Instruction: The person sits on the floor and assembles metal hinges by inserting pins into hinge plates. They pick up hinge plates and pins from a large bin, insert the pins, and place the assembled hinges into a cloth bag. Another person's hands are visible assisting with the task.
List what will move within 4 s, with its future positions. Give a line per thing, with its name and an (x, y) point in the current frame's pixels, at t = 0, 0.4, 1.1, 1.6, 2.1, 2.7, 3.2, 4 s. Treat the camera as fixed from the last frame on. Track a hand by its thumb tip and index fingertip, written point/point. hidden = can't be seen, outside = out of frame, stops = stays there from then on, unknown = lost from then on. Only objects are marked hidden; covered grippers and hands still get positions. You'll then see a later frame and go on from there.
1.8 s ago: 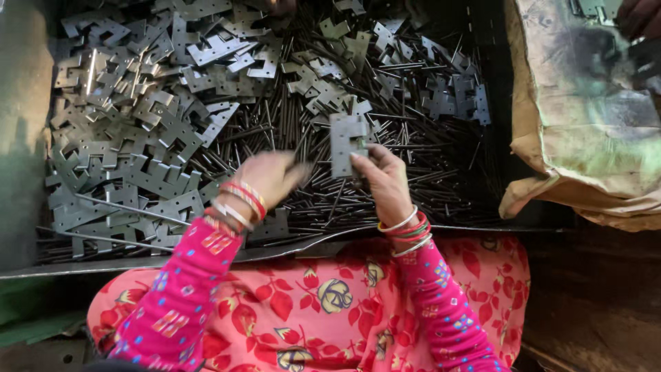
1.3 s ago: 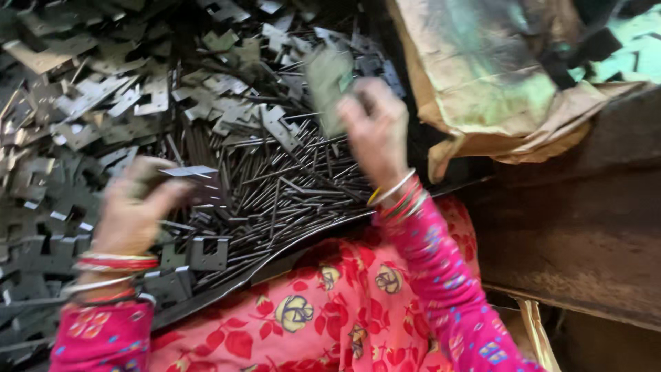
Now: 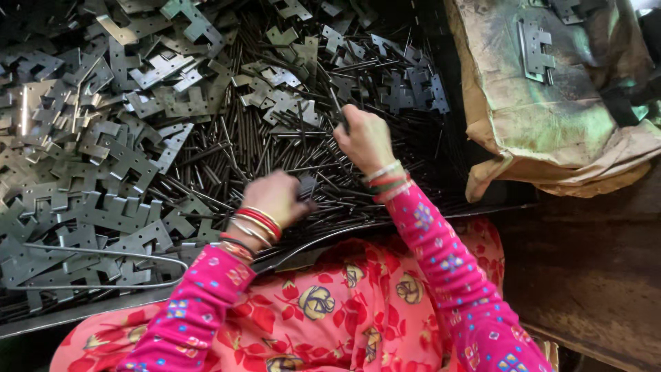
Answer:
notched steel hinge plate: (304, 187) (289, 191) (178, 132) (247, 166) (288, 161) (482, 55) (542, 52) (542, 52)
notched steel hinge plate: (340, 114) (349, 141) (350, 146) (257, 168) (288, 163) (482, 55) (544, 52) (544, 52)
thin steel hinge pin: hidden hidden (216, 137) (239, 167) hidden hidden hidden hidden
left hand: (305, 204)/(285, 192) (285, 214)/(274, 201) (191, 115)/(208, 118) (223, 138)/(258, 142) (265, 151)/(278, 156) (257, 216)/(260, 209) (253, 225)/(254, 214) (206, 136)/(194, 107)
right hand: (337, 124)/(344, 119) (354, 154)/(359, 151) (359, 153)/(359, 151) (271, 182)/(278, 164) (303, 174)/(298, 160) (484, 71)/(490, 60) (473, 62)/(493, 46) (280, 117)/(306, 114)

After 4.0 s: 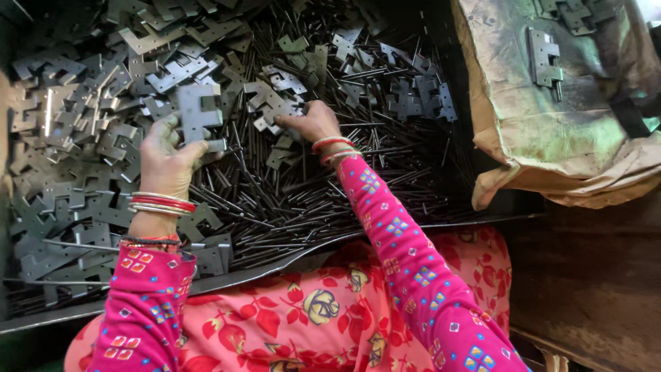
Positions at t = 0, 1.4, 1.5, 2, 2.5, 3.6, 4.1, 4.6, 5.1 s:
notched steel hinge plate: (200, 118) (182, 135) (189, 143) (259, 178) (251, 183) (440, 100) (617, 47) (573, 68) (573, 68)
notched steel hinge plate: (289, 112) (287, 167) (289, 166) (276, 145) (253, 188) (441, 101) (617, 47) (575, 68) (575, 68)
notched steel hinge plate: hidden hidden hidden hidden hidden (161, 108) (172, 111) (224, 188) (198, 154)
notched steel hinge plate: hidden hidden hidden hidden hidden hidden hidden (272, 169) (312, 138)
left hand: (204, 140)/(192, 111) (206, 122)/(212, 122) (203, 120)/(219, 122) (250, 140)/(274, 145) (261, 155)/(283, 153) (129, 118)/(143, 114) (160, 112)/(174, 91) (233, 210)/(231, 194) (210, 142)/(228, 144)
right hand: (278, 119)/(304, 116) (312, 173)/(306, 159) (312, 170)/(308, 159) (291, 157)/(291, 145) (285, 183)/(282, 169) (445, 122)/(454, 108) (573, 71)/(603, 69) (276, 169)/(284, 155) (314, 131)/(317, 128)

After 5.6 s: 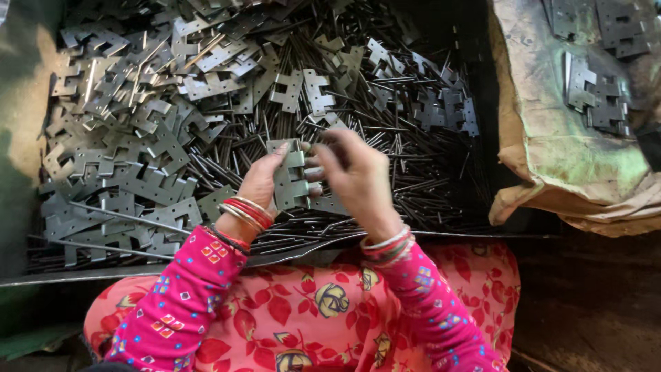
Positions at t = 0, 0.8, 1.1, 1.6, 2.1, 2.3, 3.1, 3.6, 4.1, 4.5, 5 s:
notched steel hinge plate: (288, 174) (309, 180) (514, 86) (573, 83) (573, 83) (573, 83) (573, 83) (573, 83) (573, 83) (573, 83) hidden
notched steel hinge plate: (292, 174) (309, 180) (514, 86) (575, 83) (575, 83) (575, 83) (575, 83) (575, 83) (575, 83) (575, 83) hidden
notched steel hinge plate: hidden (248, 181) (260, 129) (249, 123) (267, 162) (272, 170) (247, 150) (276, 159) (314, 175) (337, 175) (402, 148)
notched steel hinge plate: (308, 170) (308, 170) (308, 170) (308, 170) (310, 162) (303, 170) (329, 142) (281, 161) (315, 175) (333, 175) (397, 148)
thin steel hinge pin: (280, 148) (323, 164) hidden hidden hidden hidden hidden hidden hidden hidden hidden
left hand: (277, 139)/(303, 145) (235, 185)/(232, 176) (232, 119)/(229, 100) (233, 125)/(254, 122) (255, 177)/(255, 166) (259, 189)/(258, 183) (258, 134)/(269, 134) (278, 149)/(297, 151) (238, 212)/(231, 205) (221, 218)/(232, 207) (249, 165)/(239, 154)
right hand: (313, 154)/(318, 138) (328, 184)/(325, 175) (522, 99)/(526, 93) (457, 116)/(477, 98) (298, 185)/(298, 171) (328, 166)/(311, 154) (330, 148)/(338, 143) (314, 173)/(314, 162) (328, 181)/(324, 176) (343, 186)/(337, 178) (408, 165)/(406, 160)

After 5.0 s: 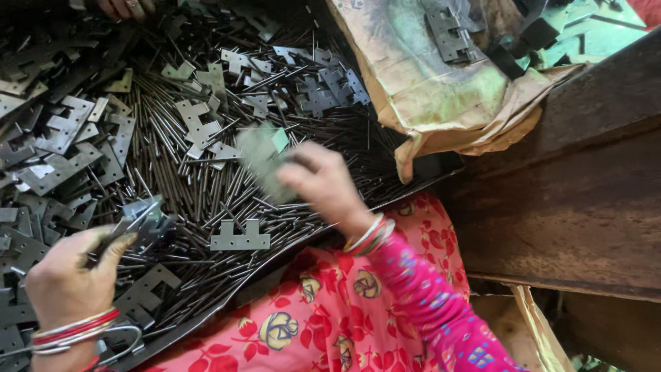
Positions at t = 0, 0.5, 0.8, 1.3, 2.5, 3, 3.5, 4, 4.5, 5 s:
notched steel hinge plate: (266, 160) (421, 19) (398, 24) (398, 24) hidden hidden hidden hidden hidden hidden
notched steel hinge plate: (266, 160) (421, 19) (400, 24) (400, 24) hidden hidden hidden hidden hidden hidden
notched steel hinge plate: (143, 222) (82, 227) (62, 241) (180, 245) (111, 260) (217, 163) (402, 30) (384, 33) stops
notched steel hinge plate: (240, 237) (240, 237) (240, 237) (231, 219) (151, 243) (228, 158) (402, 30) (385, 32) stops
notched steel hinge plate: hidden hidden hidden hidden hidden hidden (147, 194) (62, 204) (204, 195) (58, 187)
notched steel hinge plate: (197, 124) (197, 124) (197, 124) (197, 124) (197, 124) (197, 124) (197, 124) (188, 116) (189, 93) (245, 168)
left hand: (129, 239)/(113, 233) (80, 239)/(65, 225) (72, 238)/(78, 230) (182, 248)/(183, 247) (135, 213)/(171, 202) (175, 204)/(149, 202) (147, 191)/(137, 185) (85, 205)/(94, 187) (192, 213)/(193, 197) (98, 168)/(110, 172)
right hand: (289, 170)/(288, 165) (416, 16)/outside (296, 131)/(301, 118) (242, 224)/(245, 207) (184, 207)/(182, 191) (257, 158)/(259, 150) (408, 19)/(438, 1) (193, 130)/(209, 119) (210, 110)/(213, 100) (246, 181)/(241, 171)

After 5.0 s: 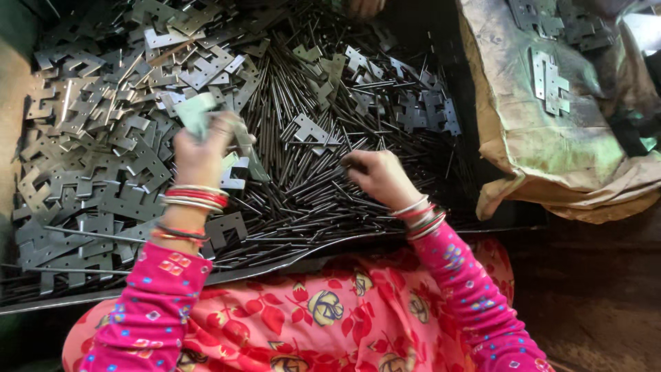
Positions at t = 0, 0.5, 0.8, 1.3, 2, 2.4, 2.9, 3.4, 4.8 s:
notched steel hinge plate: (210, 129) (284, 185) (270, 175) (302, 181) (537, 78) (541, 84) (541, 84) hidden hidden
notched steel hinge plate: (351, 162) (289, 183) (273, 176) (302, 181) (537, 78) (543, 85) (543, 85) hidden hidden
notched steel hinge plate: (233, 170) (233, 170) (233, 170) (245, 145) (164, 120) (231, 157) (267, 157) (259, 150) (320, 163)
notched steel hinge plate: (314, 133) (314, 133) (314, 133) (314, 133) (314, 133) (314, 133) (303, 141) (301, 175) (320, 163)
left hand: (240, 123)/(243, 129) (271, 148)/(297, 160) (267, 153)/(287, 150) (249, 155)/(225, 147) (149, 111)/(169, 112) (241, 150)/(243, 144) (274, 169)/(260, 165) (272, 155)/(264, 154) (243, 187)/(232, 185)
right hand: (344, 174)/(342, 164) (287, 149)/(295, 150) (300, 169)/(298, 162) (314, 188)/(309, 181) (548, 83)/(571, 77) (348, 128)/(359, 127) (303, 155)/(319, 132) (315, 182)/(313, 167) (329, 169)/(327, 159)

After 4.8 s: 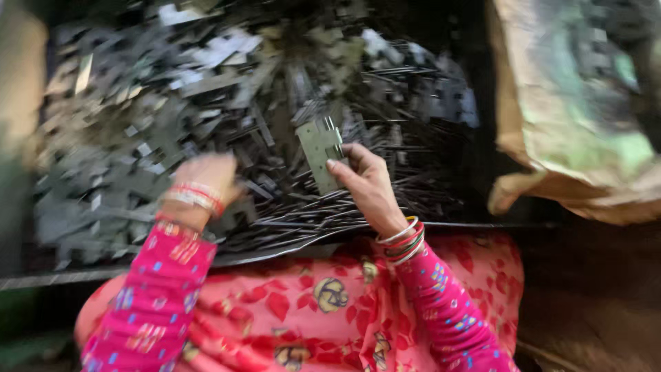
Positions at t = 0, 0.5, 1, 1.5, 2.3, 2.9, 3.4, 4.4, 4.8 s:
notched steel hinge plate: (321, 155) (575, 94) (563, 98) (563, 98) (563, 98) (563, 98) (563, 98) hidden hidden
notched steel hinge plate: (321, 155) (575, 94) (565, 98) (565, 98) (565, 98) (565, 98) (565, 98) hidden hidden
notched steel hinge plate: hidden (265, 191) (225, 135) (265, 147) (219, 149) (277, 157) (284, 166) (570, 65) (565, 99)
notched steel hinge plate: hidden hidden hidden (415, 94) (340, 143) (286, 162) (289, 168) (570, 65) (567, 100)
left hand: (243, 178)/(231, 175) (253, 191)/(250, 185) (223, 141)/(234, 119) (271, 160)/(276, 140) (230, 126)/(242, 128) (277, 146)/(287, 149) (177, 137)/(142, 134) (189, 126)/(189, 135) (201, 133)/(213, 128)
right hand: (331, 161)/(329, 151) (586, 90)/(604, 90) (412, 106)/(422, 105) (398, 108)/(417, 102) (360, 155)/(352, 156) (300, 174)/(296, 160) (300, 179)/(294, 168) (557, 82)/(578, 73) (589, 96)/(628, 90)

